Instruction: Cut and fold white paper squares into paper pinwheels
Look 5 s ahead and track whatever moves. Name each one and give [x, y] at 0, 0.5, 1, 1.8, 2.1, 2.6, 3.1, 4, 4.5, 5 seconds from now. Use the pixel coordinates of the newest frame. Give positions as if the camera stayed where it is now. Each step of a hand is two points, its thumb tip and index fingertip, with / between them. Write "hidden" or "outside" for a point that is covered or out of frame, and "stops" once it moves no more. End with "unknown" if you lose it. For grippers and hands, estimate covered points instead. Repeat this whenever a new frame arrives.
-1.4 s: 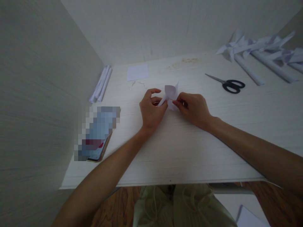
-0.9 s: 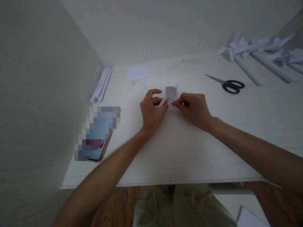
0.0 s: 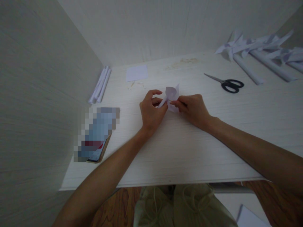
right hand: [170, 102]/[178, 110] [170, 104]/[176, 109] [171, 99]/[179, 109] [170, 103]/[179, 109] [170, 101]/[178, 108] [173, 98]/[180, 108] [171, 102]/[177, 107] [174, 101]/[176, 104] [173, 99]/[176, 104] [175, 102]/[174, 106]

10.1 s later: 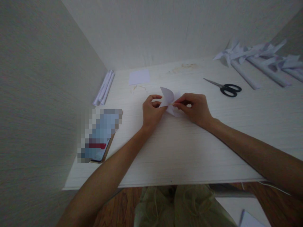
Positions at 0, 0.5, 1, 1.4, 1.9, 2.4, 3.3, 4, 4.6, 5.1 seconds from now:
left hand: [169, 106]/[162, 98] [169, 106]/[163, 98] [168, 107]/[163, 98] [168, 107]/[163, 98] [168, 106]/[163, 98] [168, 106]/[162, 98] [168, 107]/[163, 99] [168, 108]/[164, 100] [167, 106]/[163, 100] [168, 103]/[169, 99]
right hand: [173, 105]/[174, 106] [172, 105]/[175, 108] [174, 104]/[175, 101] [175, 102]/[174, 102] [174, 103]/[176, 106] [173, 104]/[178, 107] [176, 100]/[177, 104] [177, 100]/[179, 102] [175, 101]/[179, 105] [176, 103]/[176, 106]

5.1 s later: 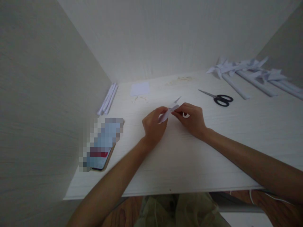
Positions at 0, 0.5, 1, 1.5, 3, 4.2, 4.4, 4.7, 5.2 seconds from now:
white paper pinwheel: [169, 112] [180, 116] [181, 117] [181, 116] [179, 113] [179, 113] [175, 111] [174, 109] [168, 108]
left hand: [167, 113]/[167, 110] [171, 123]/[178, 119] [171, 122]/[177, 121] [172, 122]/[178, 121] [170, 121]/[176, 118] [170, 121]/[176, 118] [166, 119]/[173, 114] [167, 116]/[173, 112] [165, 112]/[166, 107]
right hand: [174, 113]/[174, 116] [180, 116]/[178, 121] [179, 115]/[176, 122] [178, 117]/[177, 123] [180, 114]/[177, 120] [180, 114]/[178, 119] [181, 113]/[177, 117] [177, 112]/[177, 115] [174, 113]/[172, 115]

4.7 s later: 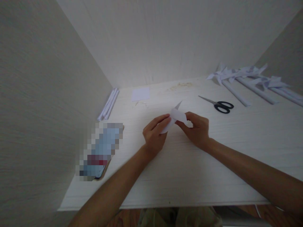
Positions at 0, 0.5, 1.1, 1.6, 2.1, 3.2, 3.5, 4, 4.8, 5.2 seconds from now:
white paper pinwheel: [174, 117] [169, 115] [169, 115] [169, 113] [172, 113] [167, 117] [167, 118] stops
left hand: [168, 124]/[173, 119] [166, 119]/[166, 114] [167, 118]/[165, 113] [169, 118]/[168, 114] [160, 111]/[167, 114] [167, 120]/[168, 127] [169, 121]/[168, 126] [170, 121]/[169, 127] stops
right hand: [178, 120]/[178, 122] [175, 121]/[173, 122] [174, 120]/[174, 123] [177, 117]/[174, 118] [177, 115]/[177, 117] [175, 118]/[175, 120] [175, 119]/[174, 121] [174, 120]/[174, 123] [172, 120]/[176, 124] [172, 120]/[177, 125]

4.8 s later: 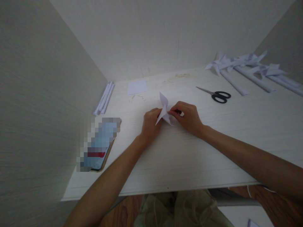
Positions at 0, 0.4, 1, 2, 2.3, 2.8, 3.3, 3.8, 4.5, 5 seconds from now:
right hand: [169, 112]/[172, 116] [168, 111]/[173, 117] [170, 112]/[171, 113] [171, 110]/[170, 111] [170, 111]/[170, 112] [169, 111]/[170, 113] [170, 113]/[168, 116] [171, 110]/[169, 111] [169, 111]/[169, 114] [168, 112]/[168, 115]

